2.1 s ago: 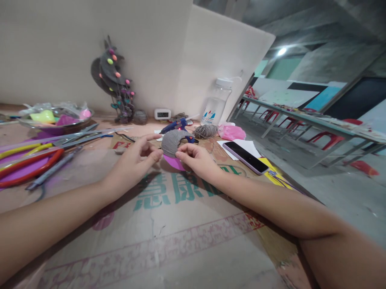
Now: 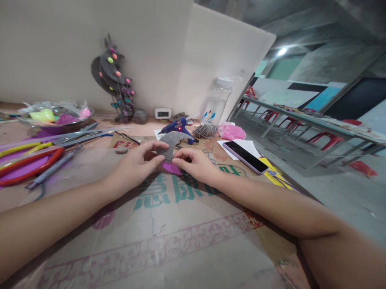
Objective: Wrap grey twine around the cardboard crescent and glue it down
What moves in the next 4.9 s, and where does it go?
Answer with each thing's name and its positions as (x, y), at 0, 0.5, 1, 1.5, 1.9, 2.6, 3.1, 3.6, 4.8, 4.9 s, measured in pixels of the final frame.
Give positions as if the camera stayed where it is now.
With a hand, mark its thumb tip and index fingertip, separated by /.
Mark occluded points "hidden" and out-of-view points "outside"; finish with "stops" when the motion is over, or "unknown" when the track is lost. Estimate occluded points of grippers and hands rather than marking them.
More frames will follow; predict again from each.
left hand: (165, 156)/(169, 147) (163, 152)/(168, 149) (164, 155)/(166, 149) (164, 150)/(164, 158) (166, 153)/(162, 163) (165, 152)/(165, 159) (164, 151)/(164, 159) (168, 155)/(164, 158) (166, 151)/(158, 165) (168, 154)/(160, 165)
right hand: (173, 161)/(174, 164) (173, 159)/(175, 165) (172, 160)/(175, 165) (173, 160)/(175, 164) (172, 162)/(179, 166) (174, 162)/(181, 167) (174, 160)/(180, 165) (172, 165)/(175, 165) stops

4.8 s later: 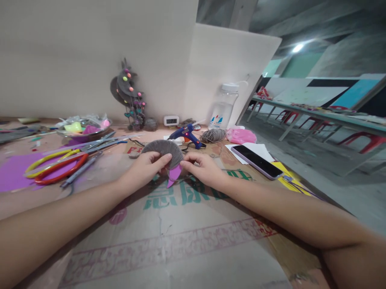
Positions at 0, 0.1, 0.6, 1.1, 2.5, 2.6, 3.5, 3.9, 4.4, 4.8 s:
purple crescent wrapped in grey twine: (171, 152) (171, 152) (171, 155) (169, 152) (156, 155) (156, 156) (158, 158) (156, 155) (154, 155) (153, 153)
blue hot glue gun: (184, 132) (184, 132) (184, 132) (184, 132) (184, 132) (184, 132) (186, 131) (197, 129) (201, 163) (197, 169)
left hand: (173, 156)/(166, 169) (175, 158)/(168, 169) (175, 160)/(169, 172) (172, 156)/(163, 169) (158, 158)/(147, 173) (159, 159)/(148, 173) (160, 161)/(151, 175) (157, 157)/(147, 173) (155, 157)/(146, 173) (153, 156)/(144, 173)
right hand: (181, 164)/(181, 170) (180, 163)/(182, 171) (180, 163)/(182, 169) (181, 158)/(183, 166) (184, 158)/(183, 164) (188, 153)/(190, 160) (186, 137)/(187, 136) (193, 138)/(194, 143) (191, 171)/(194, 173) unknown

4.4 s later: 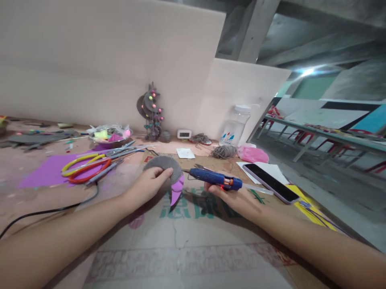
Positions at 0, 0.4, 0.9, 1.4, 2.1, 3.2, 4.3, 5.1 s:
blue hot glue gun: (216, 179) (212, 184) (206, 191) (205, 195) (205, 195) (207, 193) (210, 186) (210, 184)

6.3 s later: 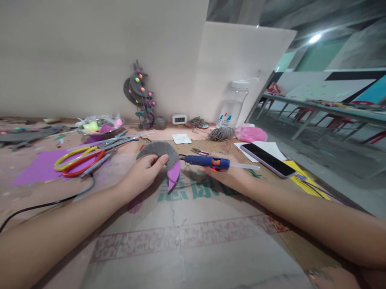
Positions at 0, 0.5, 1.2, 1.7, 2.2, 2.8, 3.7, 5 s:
purple crescent wrapped in grey twine: (169, 151) (169, 152) (171, 153) (168, 152) (168, 152) (169, 154) (170, 153) (175, 161)
blue hot glue gun: (207, 161) (222, 135) (193, 129) stops
left hand: (168, 155)/(160, 170) (169, 155)/(161, 171) (170, 156)/(164, 171) (168, 154)/(163, 169) (169, 155)/(163, 170) (171, 158)/(164, 172) (170, 157)/(160, 172) (176, 165)/(168, 180)
right hand: (200, 167)/(202, 163) (216, 140)/(211, 154) (192, 132)/(195, 133) (194, 150)/(197, 149) (184, 184)/(179, 172) (187, 176)/(178, 180) (189, 168)/(190, 169) (189, 165)/(190, 168)

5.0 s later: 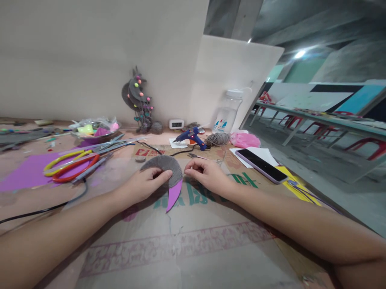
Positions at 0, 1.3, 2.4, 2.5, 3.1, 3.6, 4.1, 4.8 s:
purple crescent wrapped in grey twine: (172, 166) (171, 164) (171, 165) (172, 166) (168, 157) (170, 160) (172, 163) (169, 159)
left hand: (173, 170)/(164, 186) (172, 167)/(166, 181) (173, 169)/(163, 185) (173, 171)/(163, 185) (167, 161)/(158, 176) (170, 166)/(160, 180) (171, 168)/(165, 182) (168, 163)/(159, 178)
right hand: (186, 171)/(186, 173) (182, 176)/(179, 173) (182, 177)/(181, 178) (182, 177)/(181, 178) (183, 174)/(187, 183) (179, 179)/(179, 183) (180, 178)/(180, 176) (187, 163)/(187, 162)

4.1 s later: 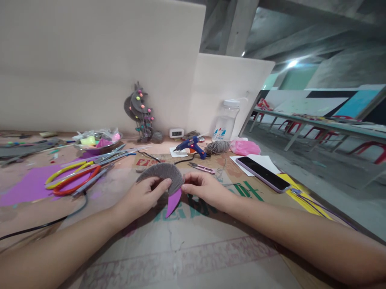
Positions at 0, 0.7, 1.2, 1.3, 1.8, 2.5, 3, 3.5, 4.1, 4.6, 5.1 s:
purple crescent wrapped in grey twine: (172, 173) (169, 170) (171, 173) (171, 172) (172, 173) (173, 173) (174, 173) (177, 167) (173, 173) (175, 173) (174, 176)
left hand: (172, 179)/(166, 193) (168, 174)/(159, 189) (171, 178)/(163, 194) (171, 178)/(163, 195) (172, 179)/(163, 195) (178, 191)/(165, 198) (174, 182)/(166, 196) (172, 182)/(168, 189) (173, 179)/(166, 195) stops
right hand: (181, 189)/(180, 187) (187, 174)/(187, 172) (182, 184)/(175, 174) (181, 186)/(175, 182) (181, 185)/(181, 189) (183, 181)/(184, 187) (183, 181)/(184, 186) (186, 174)/(187, 180) (183, 179)/(185, 189) stops

